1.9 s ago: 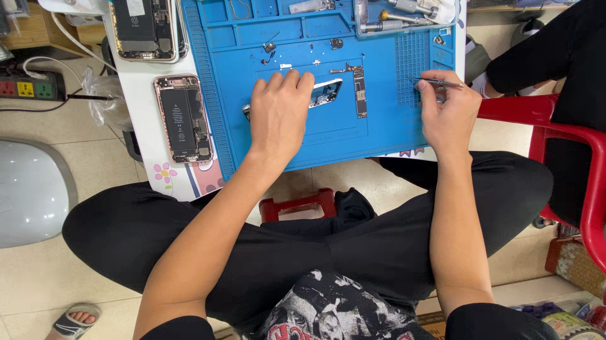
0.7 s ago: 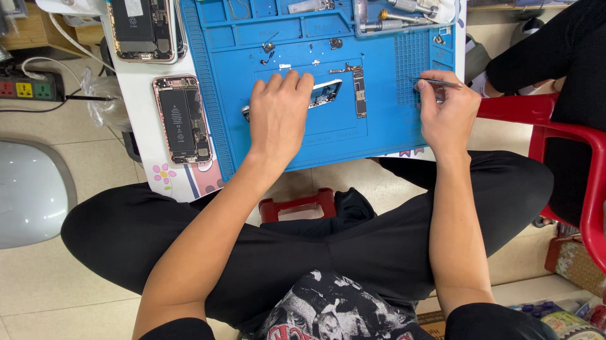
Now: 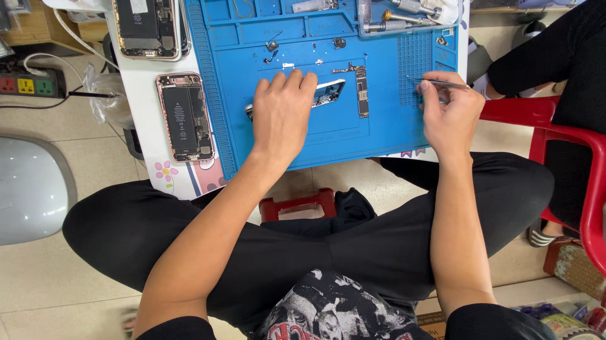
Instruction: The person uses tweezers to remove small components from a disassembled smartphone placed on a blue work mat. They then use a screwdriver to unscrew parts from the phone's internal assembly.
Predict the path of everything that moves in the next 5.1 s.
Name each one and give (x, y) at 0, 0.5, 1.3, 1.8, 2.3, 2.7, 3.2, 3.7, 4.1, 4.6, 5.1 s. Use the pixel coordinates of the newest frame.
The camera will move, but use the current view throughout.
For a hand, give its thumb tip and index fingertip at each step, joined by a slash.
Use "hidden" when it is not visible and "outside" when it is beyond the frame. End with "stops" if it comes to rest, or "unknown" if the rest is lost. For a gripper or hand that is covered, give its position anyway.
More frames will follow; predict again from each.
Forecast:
metal tweezers: (439, 83) (356, 108) (349, 108) (349, 108) (348, 108) (348, 107) (348, 108) (333, 116) stops
right hand: (426, 82)/(423, 75) (342, 109)/(339, 106) (334, 106)/(330, 103) (334, 106)/(330, 104) (335, 107)/(332, 103) (334, 106)/(331, 104) (334, 108)/(331, 105) (326, 114)/(321, 112) stops

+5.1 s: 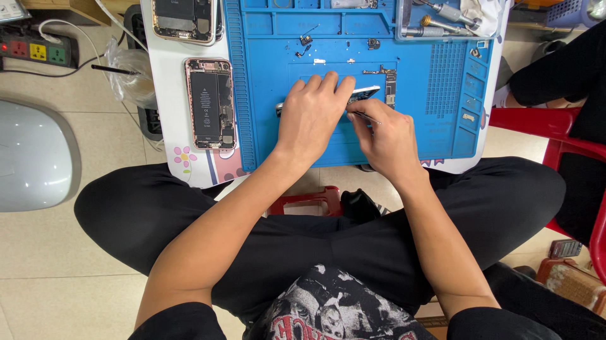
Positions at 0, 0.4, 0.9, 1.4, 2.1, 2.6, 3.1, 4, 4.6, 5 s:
metal tweezers: (362, 115) (361, 113) (363, 113) (365, 113) (364, 113) (364, 113) (363, 115) (363, 117) (381, 109) (378, 108)
right hand: (355, 113)/(350, 110) (354, 112)/(350, 109) (354, 110)/(350, 108) (354, 109)/(350, 108) (354, 109)/(350, 108) (355, 111)/(349, 108) (356, 112)/(349, 109) (354, 113)/(347, 111) (368, 108)/(363, 107) (363, 108)/(360, 105)

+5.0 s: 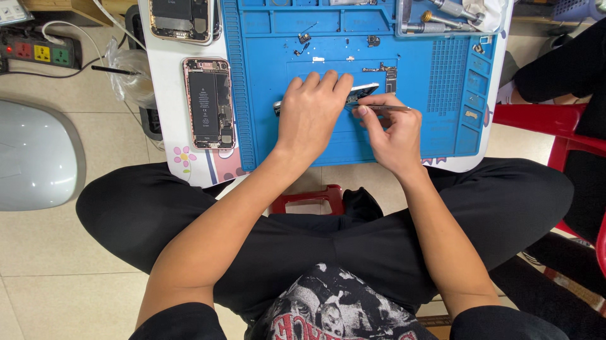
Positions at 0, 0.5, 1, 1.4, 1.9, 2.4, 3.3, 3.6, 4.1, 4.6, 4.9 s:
metal tweezers: (378, 107) (377, 107) (371, 112) (367, 118) (364, 124) (365, 122) (375, 112) (367, 115) (363, 117) (366, 115) (374, 113)
left hand: (330, 88)/(341, 85) (330, 89)/(341, 85) (328, 91)/(341, 85) (327, 90)/(341, 86) (328, 89)/(341, 87) (329, 88)/(339, 87) (330, 88)/(339, 87) (330, 88)/(340, 87) (332, 87)/(339, 88) (313, 98)/(337, 90) (310, 100)/(337, 90)
right hand: (363, 106)/(360, 104) (362, 106)/(359, 103) (357, 109)/(352, 106) (356, 113)/(348, 112) (353, 114)/(345, 114) (355, 112)/(347, 114) (362, 109)/(357, 105) (356, 112)/(351, 108) (353, 112)/(347, 110) (355, 113)/(349, 112) (360, 111)/(355, 108)

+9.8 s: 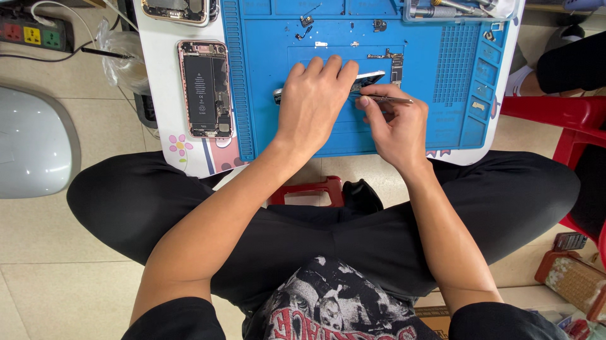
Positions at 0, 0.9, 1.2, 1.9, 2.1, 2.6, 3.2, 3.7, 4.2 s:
metal tweezers: (382, 98) (385, 100) (378, 110) (381, 103) (380, 102) (379, 112) (374, 118) stops
left hand: (311, 88)/(339, 80) (311, 88)/(340, 79) (312, 86)/(339, 78) (320, 76)/(340, 79) (324, 74)/(339, 82) (320, 77)/(338, 77) stops
right hand: (365, 97)/(362, 93) (370, 100)/(366, 96) (364, 107)/(359, 104) (366, 101)/(360, 98) (368, 100)/(362, 97) (367, 108)/(364, 108) (360, 112)/(357, 109) stops

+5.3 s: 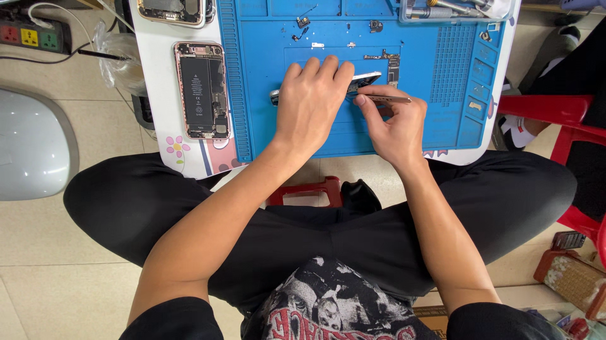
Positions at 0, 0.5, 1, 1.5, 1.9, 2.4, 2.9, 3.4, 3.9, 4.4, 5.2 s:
metal tweezers: (380, 98) (379, 98) (379, 99) (378, 100) (379, 100) (484, 88) (509, 55) (499, 47) stops
silver precision screwdriver: hidden hidden hidden hidden hidden outside outside outside outside outside (430, 78)
left hand: (314, 83)/(335, 82) (313, 84)/(335, 84) (314, 83)/(336, 82) (314, 84)/(335, 83) (314, 83)/(335, 82) (312, 78)/(335, 78) (312, 79)/(337, 76) (317, 75)/(340, 77) (320, 74)/(340, 77) stops
right hand: (361, 96)/(359, 93) (361, 97)/(358, 93) (362, 96)/(358, 94) (361, 97)/(357, 94) (361, 97)/(358, 93) (454, 74)/(457, 66) (462, 67)/(482, 46) (463, 54)/(475, 34) outside outside (435, 67)/(433, 70)

